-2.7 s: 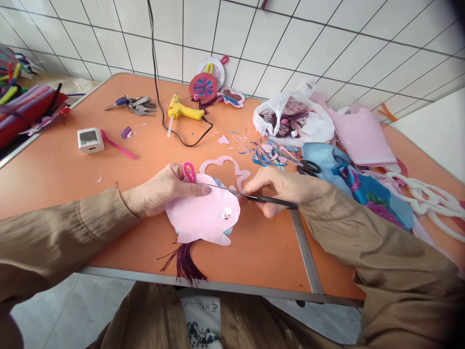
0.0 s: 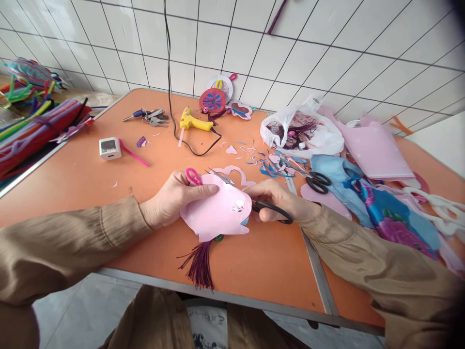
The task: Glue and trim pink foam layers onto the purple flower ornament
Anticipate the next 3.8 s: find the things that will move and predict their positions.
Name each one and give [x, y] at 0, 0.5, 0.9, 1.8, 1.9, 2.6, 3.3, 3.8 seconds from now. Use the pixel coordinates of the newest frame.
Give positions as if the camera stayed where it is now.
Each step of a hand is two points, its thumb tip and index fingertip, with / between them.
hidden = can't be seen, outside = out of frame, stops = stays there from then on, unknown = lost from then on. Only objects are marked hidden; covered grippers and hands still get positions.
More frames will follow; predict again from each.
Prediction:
black-handled scissors: [252, 202] [252, 201] [252, 201] [252, 200] [252, 199] [253, 199] [265, 151] [261, 156]
left hand: [224, 188]/[213, 192] [223, 186]/[205, 195] [222, 187]/[207, 195] [223, 187]/[215, 192] [224, 188]/[214, 193] [226, 187]/[198, 194] [223, 183]/[202, 192] [225, 185]/[202, 194]

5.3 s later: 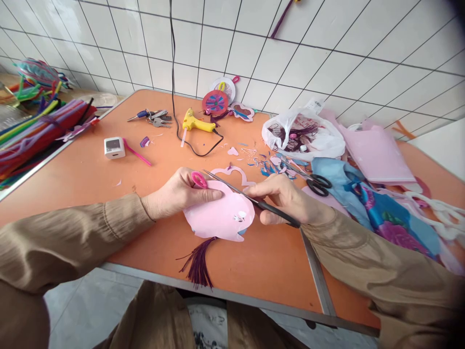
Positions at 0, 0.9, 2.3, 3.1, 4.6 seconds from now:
pink foam flower ornament with purple tassel: [218, 210] [218, 211] [235, 191] [223, 200] [216, 206]
black-handled scissors: [254, 199] [253, 196] [286, 160] [280, 152] [263, 198]
left hand: [229, 198]/[224, 197] [230, 199]/[217, 201] [232, 189]/[230, 190] [227, 184]/[219, 192] [221, 189]/[218, 195]
right hand: [258, 224]/[242, 215] [257, 212]/[242, 204] [248, 176]/[263, 164] [282, 170]/[260, 168] [275, 216]/[253, 214]

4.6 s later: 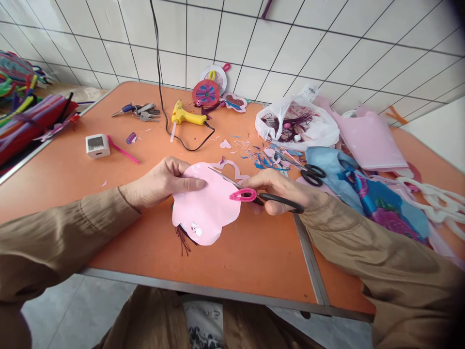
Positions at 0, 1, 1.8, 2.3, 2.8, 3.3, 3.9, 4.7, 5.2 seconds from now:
black-handled scissors: [254, 193] [239, 171] [260, 190] [256, 191] stops
left hand: [210, 185]/[208, 192] [220, 195]/[214, 203] [213, 188]/[213, 193] [214, 187]/[212, 192] [213, 186]/[212, 192] [212, 187]/[210, 194] [211, 185]/[209, 193] [212, 183]/[210, 189] [212, 183]/[212, 187]
right hand: [266, 211]/[245, 209] [228, 200]/[228, 178] [283, 207]/[246, 209] [272, 208]/[237, 205] [267, 210]/[234, 203] [269, 208]/[235, 204] [267, 206]/[236, 202] [269, 205]/[235, 201] [273, 208]/[246, 209]

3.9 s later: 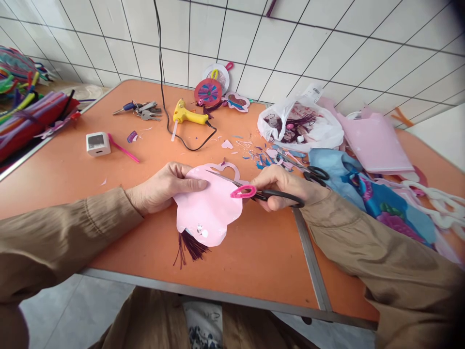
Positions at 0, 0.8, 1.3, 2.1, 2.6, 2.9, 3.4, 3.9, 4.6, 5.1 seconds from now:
pink foam flower ornament with purple tassel: [208, 205] [209, 204] [212, 205] [211, 211] [211, 208] [211, 207] [212, 205] [214, 203] [213, 204] [216, 211]
black-handled scissors: [255, 192] [254, 191] [256, 191] [255, 196] [252, 194] [251, 193] [249, 191] [246, 188] [260, 143] [230, 168]
left hand: [212, 185]/[210, 194] [213, 184]/[211, 189] [213, 183]/[213, 188] [217, 189]/[213, 197] [216, 187]/[213, 194] [215, 187]/[213, 191] [214, 184]/[214, 187] [214, 182]/[214, 187] [215, 183]/[215, 189] [220, 196]/[230, 169]
right hand: [270, 208]/[237, 203] [271, 207]/[236, 202] [275, 210]/[248, 211] [269, 214]/[245, 210] [263, 212]/[236, 208] [260, 213]/[236, 207] [260, 212]/[242, 210] [254, 208]/[241, 210] [265, 149]/[241, 157] [223, 195]/[219, 172]

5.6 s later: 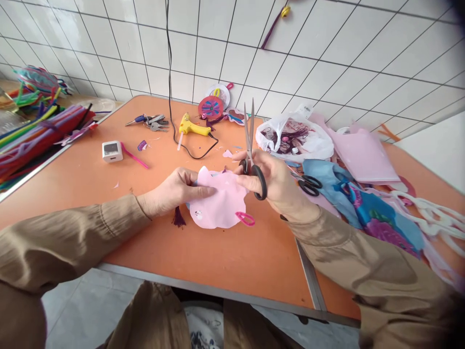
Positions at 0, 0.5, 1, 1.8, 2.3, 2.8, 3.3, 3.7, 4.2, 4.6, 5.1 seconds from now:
pink foam flower ornament with purple tassel: [217, 199] [218, 201] [231, 191] [226, 195] [215, 200] [217, 206] [215, 202] [216, 199] [217, 205] [217, 214] [212, 195]
black-handled scissors: [250, 158] [248, 168] [263, 158] [257, 160] [242, 171] [242, 174] [243, 174] [256, 166] [261, 157] [250, 162] [249, 181]
left hand: [222, 193]/[215, 199] [210, 167]/[221, 187] [206, 162]/[198, 207] [220, 193]/[223, 196] [219, 190]/[218, 193] [220, 190]/[225, 197] [217, 186]/[213, 195] [216, 184]/[211, 192] [219, 189]/[218, 193] [222, 198]/[217, 206] [212, 180]/[209, 185]
right hand: [230, 185]/[232, 164] [232, 189]/[235, 175] [246, 176]/[250, 164] [241, 182]/[243, 165] [231, 192]/[232, 174] [233, 195]/[231, 180] [234, 197]/[229, 178] [237, 189]/[237, 172] [242, 176]/[241, 163] [244, 188]/[227, 171] [263, 192]/[236, 191]

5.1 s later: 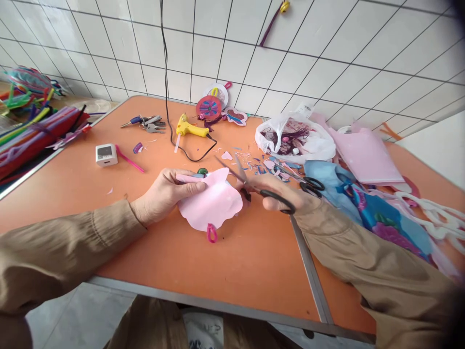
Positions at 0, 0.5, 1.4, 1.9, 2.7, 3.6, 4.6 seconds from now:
right hand: [264, 200]/[235, 196] [256, 211]/[240, 214] [249, 211]/[237, 211] [246, 211]/[238, 210] [243, 208]/[238, 208] [244, 213]/[239, 209] [242, 214]/[240, 206]

